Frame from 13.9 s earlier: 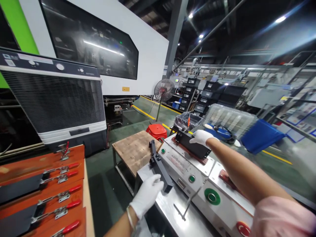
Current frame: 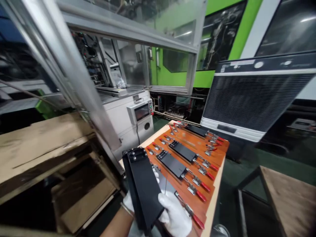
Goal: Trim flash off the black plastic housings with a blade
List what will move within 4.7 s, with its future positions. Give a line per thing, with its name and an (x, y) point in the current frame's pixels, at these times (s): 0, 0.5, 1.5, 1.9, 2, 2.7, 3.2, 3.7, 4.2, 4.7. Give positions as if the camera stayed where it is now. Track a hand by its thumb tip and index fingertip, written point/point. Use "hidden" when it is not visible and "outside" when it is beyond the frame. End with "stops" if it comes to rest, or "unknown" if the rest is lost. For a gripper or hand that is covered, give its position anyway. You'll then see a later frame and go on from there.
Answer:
black plastic housing: (143, 188) (92, 221) (84, 233) (92, 223) (91, 224) (94, 229) (94, 220) (101, 218) (97, 217) hidden
thin metal trimming blade: (165, 189) (113, 215) (91, 214) (96, 201) (100, 185) (109, 180) (93, 226) (98, 196) (100, 210) (106, 171)
left hand: (146, 169)/(148, 174) (81, 197)/(94, 203) (80, 206)/(86, 212) (85, 207)/(94, 212) (86, 208)/(94, 214) (92, 207)/(98, 225) (90, 194)/(94, 205) (87, 199)/(99, 197) (90, 196)/(101, 194) unknown
right hand: (160, 194)/(158, 208) (112, 210)/(117, 220) (100, 210)/(102, 219) (105, 196)/(108, 203) (109, 183)/(113, 189) (117, 178)/(119, 183) (105, 212)/(111, 220) (104, 195)/(109, 200) (112, 204)/(108, 209) (111, 170)/(111, 175)

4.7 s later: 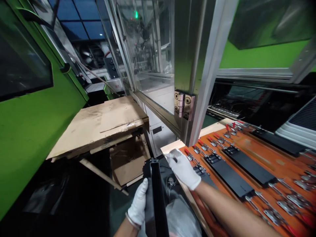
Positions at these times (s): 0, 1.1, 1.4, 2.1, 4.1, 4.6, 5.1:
black plastic housing: hidden (153, 200) (154, 201) (156, 198) (145, 174) (151, 182) (148, 178)
thin metal trimming blade: (164, 157) (164, 166) (165, 168) (162, 191) (167, 186) stops
right hand: (168, 158)/(169, 163) (170, 165)/(169, 170) (170, 169)/(169, 174) (173, 197)/(170, 204) (173, 197)/(169, 201) (179, 193)/(172, 195) (178, 197)/(170, 200)

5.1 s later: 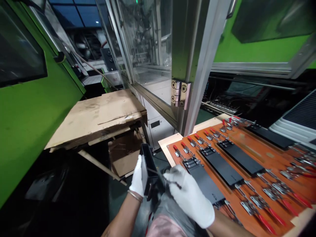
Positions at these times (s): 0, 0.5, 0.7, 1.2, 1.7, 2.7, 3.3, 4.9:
black plastic housing: (145, 168) (143, 165) (138, 163) (136, 164) (142, 166) (156, 177) (158, 181) (157, 188)
thin metal trimming blade: (160, 174) (160, 179) (160, 178) (159, 175) (159, 176) (164, 210) (163, 201) (171, 152)
right hand: (173, 183)/(165, 186) (171, 186)/(165, 187) (169, 187)/(164, 185) (168, 184)/(161, 186) (171, 184)/(165, 188) (180, 204)/(175, 213) (181, 201)/(177, 208) (179, 153)/(178, 157)

